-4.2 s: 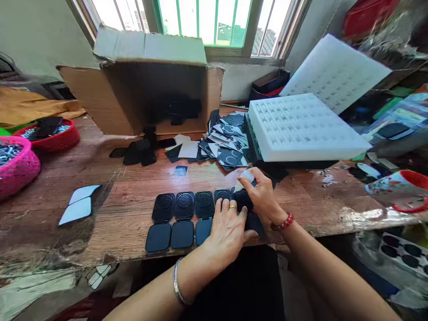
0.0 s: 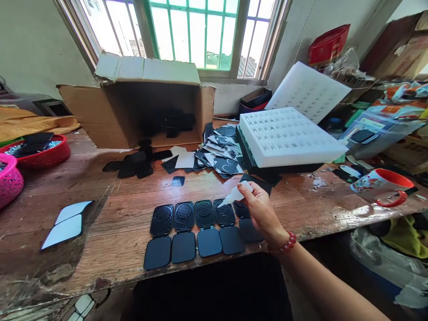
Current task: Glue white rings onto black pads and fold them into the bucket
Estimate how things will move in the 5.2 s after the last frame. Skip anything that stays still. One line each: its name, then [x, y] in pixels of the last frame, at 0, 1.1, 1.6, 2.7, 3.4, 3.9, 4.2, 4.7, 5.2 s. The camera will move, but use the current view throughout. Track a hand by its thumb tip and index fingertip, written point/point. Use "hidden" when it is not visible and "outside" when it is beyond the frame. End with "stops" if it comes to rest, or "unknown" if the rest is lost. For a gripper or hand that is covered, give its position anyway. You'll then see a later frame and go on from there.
small translucent glue bottle: [235, 193] [216, 185] [213, 185] [202, 185] [209, 180] [190, 184] [193, 188] [179, 190] [195, 184]
right hand: [237, 182]/[238, 189] [212, 179]/[218, 185] [208, 181]/[214, 185] [194, 188]/[201, 191] [202, 178]/[208, 184] [184, 183]/[192, 188] [185, 191]/[194, 195] [172, 191]/[179, 194] [187, 185]/[195, 189]

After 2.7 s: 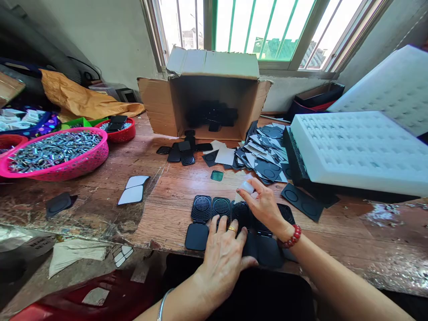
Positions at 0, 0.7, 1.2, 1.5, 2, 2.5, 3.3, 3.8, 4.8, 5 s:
small translucent glue bottle: [247, 188] [256, 185] [233, 184] [237, 189] [223, 187] [239, 185] [208, 183] [198, 194] [322, 206] [371, 224]
left hand: [258, 261]/[246, 229] [237, 248]/[231, 219] [227, 252]/[224, 223] [227, 249]/[224, 223] [226, 245]/[223, 223] [223, 247]/[220, 219] unknown
right hand: [239, 189]/[245, 194] [250, 182]/[253, 188] [229, 182]/[235, 188] [230, 191]/[236, 195] [218, 187]/[222, 191] [232, 185]/[238, 190] [204, 180]/[212, 185] [194, 192]/[201, 197] [322, 212]/[322, 205] [362, 228]/[367, 221]

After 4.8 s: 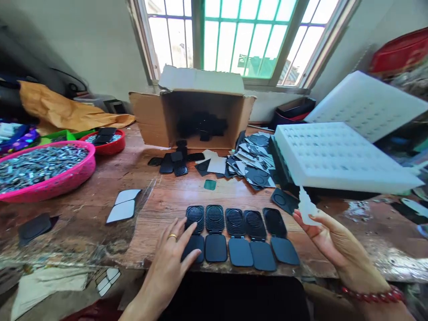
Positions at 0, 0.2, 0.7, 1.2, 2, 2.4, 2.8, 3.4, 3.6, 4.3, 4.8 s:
small translucent glue bottle: [307, 209] [349, 222] [364, 223] [361, 224] stops
thin white ring: hidden hidden hidden hidden hidden hidden [365, 155] [280, 212] [278, 206] [274, 215] [276, 216]
left hand: [192, 245]/[196, 224] [200, 244]/[204, 228] [218, 245]/[222, 231] [224, 242]/[228, 229] [219, 238]/[223, 228] [230, 242]/[234, 232] [248, 244]/[252, 231] [282, 251]/[278, 230] [282, 250]/[277, 230] [282, 250]/[278, 234] [282, 254]/[282, 229]
right hand: [307, 215]/[307, 208] [342, 226]/[345, 219] [353, 221]/[369, 220] [334, 167]/[335, 168] [343, 167]/[339, 170] [355, 172]/[351, 174] [364, 161]/[359, 163] [287, 204]/[286, 209] [285, 206]/[283, 210] [288, 225]/[277, 224] [316, 159]/[309, 164]

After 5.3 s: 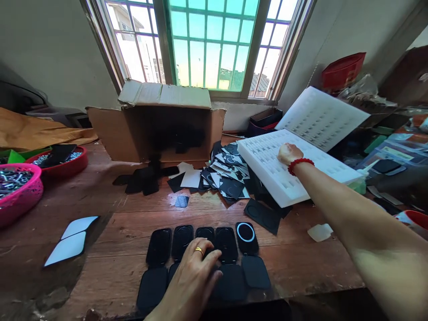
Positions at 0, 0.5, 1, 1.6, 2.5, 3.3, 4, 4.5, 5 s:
thin white ring: hidden [240, 196] [222, 236] stops
left hand: [212, 271]/[223, 255] [221, 274]/[221, 254] [223, 274]/[221, 253] [226, 270]/[227, 251] [200, 260]/[205, 249] [201, 277]/[203, 261] [204, 280]/[203, 267] [196, 271]/[202, 249] [174, 261]/[177, 250]
right hand: [269, 153]/[272, 155] [248, 195]/[244, 198] [234, 240]/[226, 242] [236, 251]/[228, 255] [259, 161]/[263, 159] [210, 236]/[208, 241] [214, 252]/[209, 259] [272, 159]/[268, 164] [278, 147]/[279, 151]

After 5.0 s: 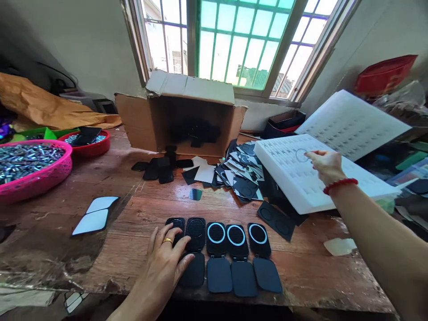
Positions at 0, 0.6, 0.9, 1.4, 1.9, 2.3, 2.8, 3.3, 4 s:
thin white ring: [302, 155] [211, 212] [194, 222] [195, 227] stops
left hand: [187, 249]/[190, 239] [193, 262]/[196, 244] [193, 263]/[196, 244] [193, 266]/[196, 245] [192, 259]/[197, 242] [195, 258]/[203, 240] [194, 259]/[202, 239] [199, 260]/[202, 238] [171, 272]/[172, 245]
right hand: [303, 150]/[303, 154] [219, 209]/[217, 212] [202, 225]/[200, 231] [205, 235]/[201, 242] [217, 216]/[211, 217] [281, 147]/[283, 149] [277, 142]/[281, 148] [276, 143]/[282, 143] [193, 211]/[195, 216]

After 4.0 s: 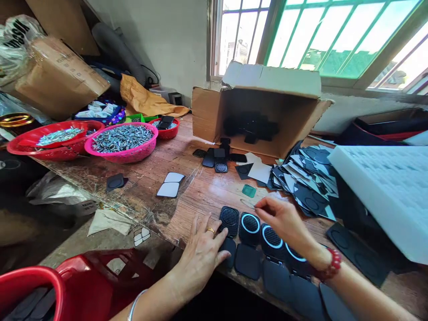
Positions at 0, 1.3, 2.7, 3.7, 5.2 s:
thin white ring: [249, 204] [230, 217] stops
left hand: [227, 254]/[229, 231] [223, 244]/[230, 227] [240, 247]/[245, 230] [322, 320]/[320, 277] [243, 253]/[255, 229]
right hand: [256, 207]/[256, 212] [272, 239]/[254, 220] [319, 279]/[318, 253] [328, 276]/[322, 258] [276, 269]/[271, 241]

